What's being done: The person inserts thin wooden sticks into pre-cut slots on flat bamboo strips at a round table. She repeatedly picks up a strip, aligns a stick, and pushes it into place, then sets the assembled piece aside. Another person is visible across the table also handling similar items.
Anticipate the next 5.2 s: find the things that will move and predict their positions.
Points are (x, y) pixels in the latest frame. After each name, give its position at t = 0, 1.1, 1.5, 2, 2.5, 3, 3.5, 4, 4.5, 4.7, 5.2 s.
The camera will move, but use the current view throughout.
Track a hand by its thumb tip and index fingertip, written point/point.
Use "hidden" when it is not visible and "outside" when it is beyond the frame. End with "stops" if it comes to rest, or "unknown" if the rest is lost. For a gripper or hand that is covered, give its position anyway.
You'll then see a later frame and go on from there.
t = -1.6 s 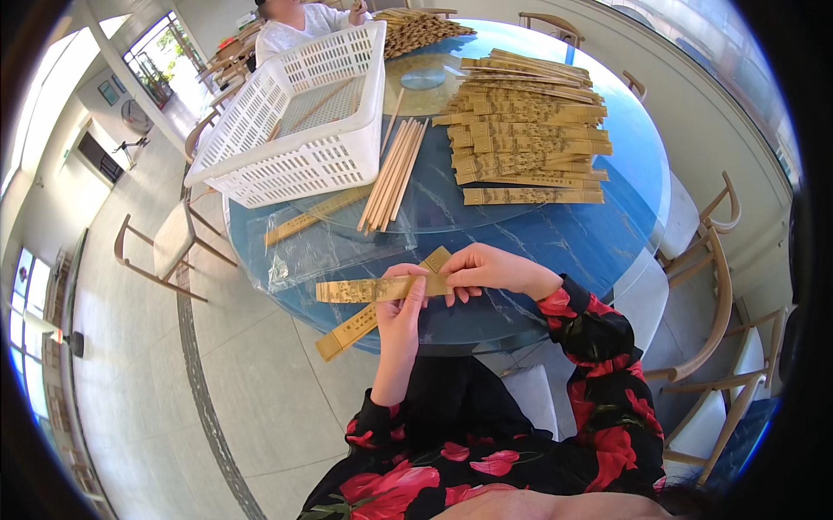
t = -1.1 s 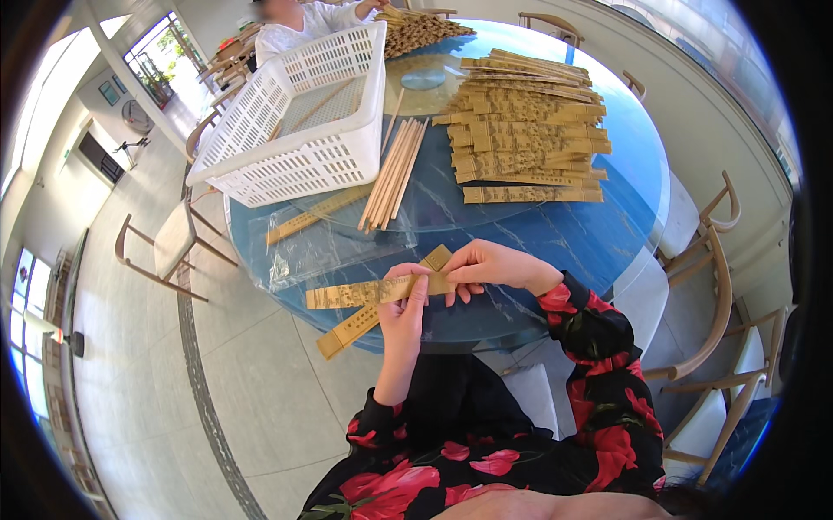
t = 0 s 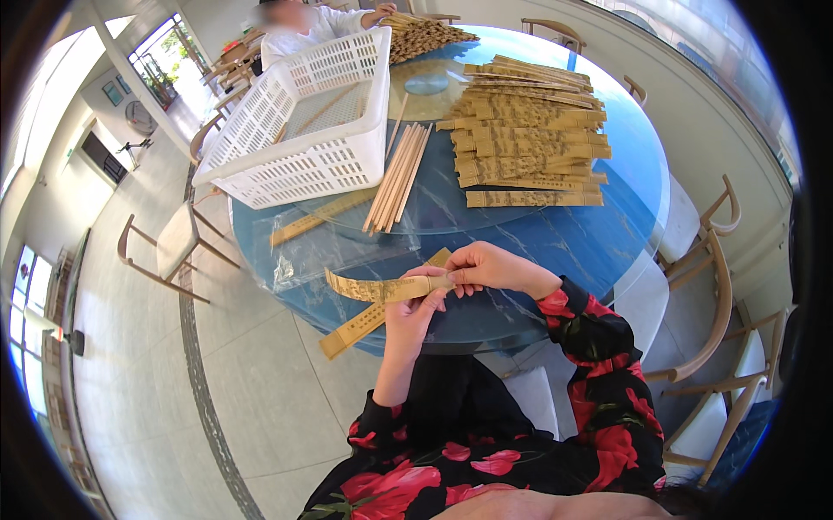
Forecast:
printed tan chopstick sleeve: (384, 290) (351, 290) (351, 292) (349, 295) (348, 295) (348, 296) (342, 292) (352, 288) (349, 288) (343, 292) (343, 293)
thin wooden chopstick: hidden (423, 156) (479, 167) (477, 220) (477, 222) (430, 247) (420, 268) hidden hidden hidden hidden
left hand: (442, 291)/(436, 270) (396, 273)/(393, 262) (394, 276)/(391, 264) (387, 278)/(384, 266) (384, 280)/(382, 264) (378, 279)/(371, 257) (397, 281)/(394, 257) (418, 288)/(416, 263) (407, 279)/(407, 259) (395, 277)/(392, 257) (394, 277)/(390, 260)
right hand: (447, 278)/(444, 284) (421, 212)/(418, 210) (513, 167)/(523, 156) (541, 172)/(533, 176) (540, 173)/(532, 177) (497, 202)/(477, 208) (451, 252)/(425, 254) (437, 278)/(424, 271) (427, 243)/(413, 225) (413, 240)/(392, 224) (432, 217)/(424, 205)

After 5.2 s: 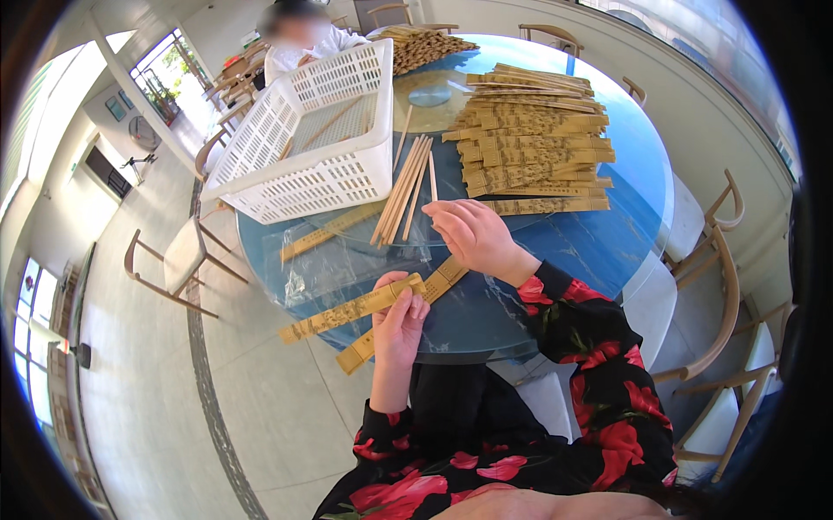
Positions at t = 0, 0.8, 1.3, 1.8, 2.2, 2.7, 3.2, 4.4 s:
printed tan chopstick sleeve: (353, 308) (355, 310) (353, 311) (350, 313) (350, 314) (348, 314) (340, 297) (421, 256)
thin wooden chopstick: (433, 179) (485, 229) (480, 227) (470, 232) (478, 244) (451, 257) (444, 252) hidden
left hand: (403, 291)/(399, 274) (398, 293)/(397, 275) (396, 294)/(396, 275) (391, 294)/(389, 277) (393, 293)/(391, 276) (395, 293)/(392, 277) (388, 290)/(393, 265) (334, 295)/(343, 278)
right hand: (439, 229)/(431, 217) (554, 155)/(543, 171) (554, 156)/(542, 171) (539, 165)/(526, 179) (558, 184)/(544, 200) (514, 205)/(516, 225) (513, 206)/(516, 229) (497, 217)/(483, 220)

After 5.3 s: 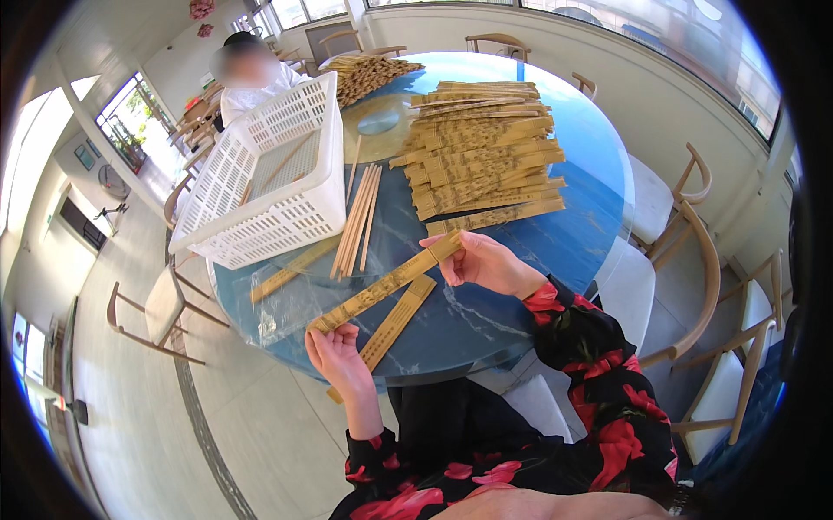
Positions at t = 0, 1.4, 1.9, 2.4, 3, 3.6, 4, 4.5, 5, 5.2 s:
printed tan chopstick sleeve: (387, 283) (465, 163) (474, 167) hidden hidden hidden hidden hidden hidden hidden
printed tan chopstick sleeve: hidden hidden hidden hidden hidden hidden (361, 323) (378, 312) (382, 308) (393, 287)
thin stack of tan paper sleeves: (385, 335) (385, 335) (385, 335) (386, 343) (365, 320) (364, 321) (362, 322) stops
left hand: (310, 331)/(324, 322) (367, 309)/(372, 301) (370, 311)/(376, 305) (379, 316)/(382, 308) (385, 318)/(379, 303) (391, 321)/(385, 302) (392, 320)/(385, 303) (377, 320)/(370, 308) (379, 321)/(368, 309) (374, 322)/(368, 315)
right hand: (463, 227)/(421, 245) (456, 168)/(451, 183) (420, 208)/(414, 213) (424, 304)/(415, 294) (413, 306)/(407, 299) (423, 302)/(405, 294) (423, 297)/(408, 292) (415, 275)/(409, 272) (411, 283)/(398, 273) (419, 254)/(408, 242)

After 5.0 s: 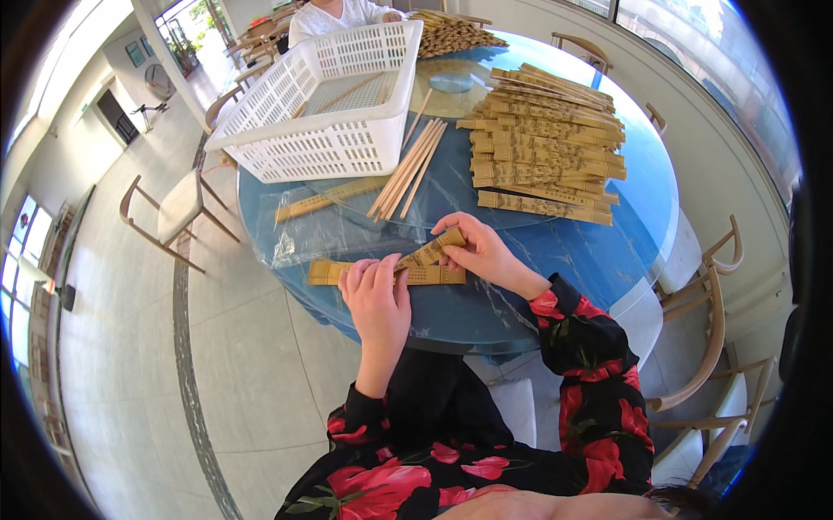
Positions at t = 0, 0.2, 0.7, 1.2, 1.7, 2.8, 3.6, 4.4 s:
printed tan chopstick sleeve: (410, 261) (428, 243) (349, 268) (356, 278) (359, 295) (358, 261) (346, 259) (324, 252)
thin wooden chopstick: hidden hidden hidden hidden hidden hidden (435, 154) (435, 178)
left hand: (403, 273)/(396, 258) (397, 273)/(394, 264) (369, 268)/(375, 264) (398, 273)/(395, 267) (421, 288)/(417, 280) (416, 270)/(414, 257) (390, 261)/(389, 247) (361, 244)/(364, 229)
right hand: (446, 245)/(437, 232) (464, 219)/(456, 205) (440, 249)/(427, 275) (434, 272)/(431, 280) (428, 293)/(427, 293) (419, 263)/(417, 269) (416, 210)/(414, 208) (434, 201)/(438, 193)

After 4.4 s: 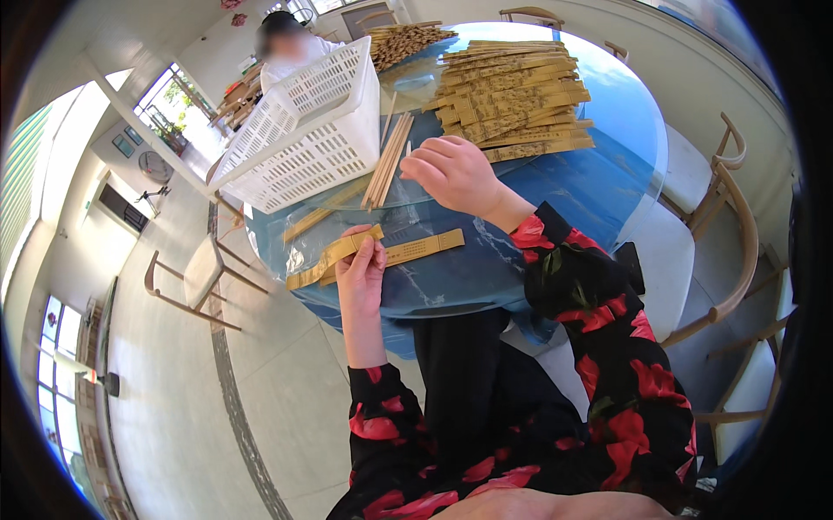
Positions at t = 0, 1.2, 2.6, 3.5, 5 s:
printed tan chopstick sleeve: (333, 255) (332, 254) (315, 250) (310, 256) (339, 242)
thin wooden chopstick: (407, 152) (423, 175) (397, 227) (395, 217) hidden
left hand: (365, 239)/(365, 225) (353, 241)/(350, 224) (341, 240)/(347, 228) (312, 257)/(321, 266) (343, 245)/(350, 252)
right hand: (415, 174)/(414, 163) (484, 113)/(478, 122) (414, 225)/(424, 226) (421, 208)/(429, 208) (414, 225)/(412, 240)

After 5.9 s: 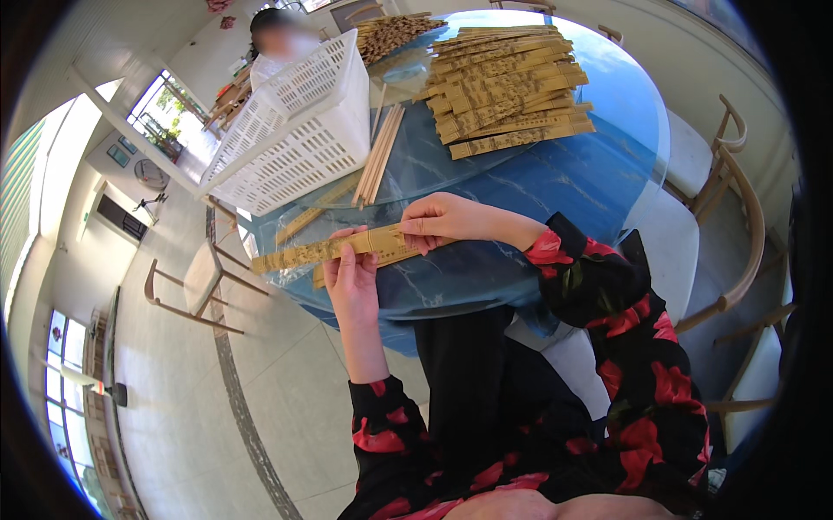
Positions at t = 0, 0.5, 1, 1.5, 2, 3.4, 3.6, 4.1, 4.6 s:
printed tan chopstick sleeve: (332, 248) (318, 256) (319, 259) (318, 260) (316, 261) (313, 266) (314, 266) (322, 260) (324, 258)
thin wooden chopstick: hidden hidden (391, 142) (430, 127) (440, 159) (397, 215) (397, 219) (396, 229) (395, 232)
right hand: (404, 232)/(411, 241) (393, 205)/(375, 194) (393, 184)/(380, 176) (501, 81)/(494, 85) (494, 91)/(485, 107) (428, 196)/(416, 203) (424, 202)/(409, 211) (412, 215)/(386, 223) (412, 217)/(387, 217)

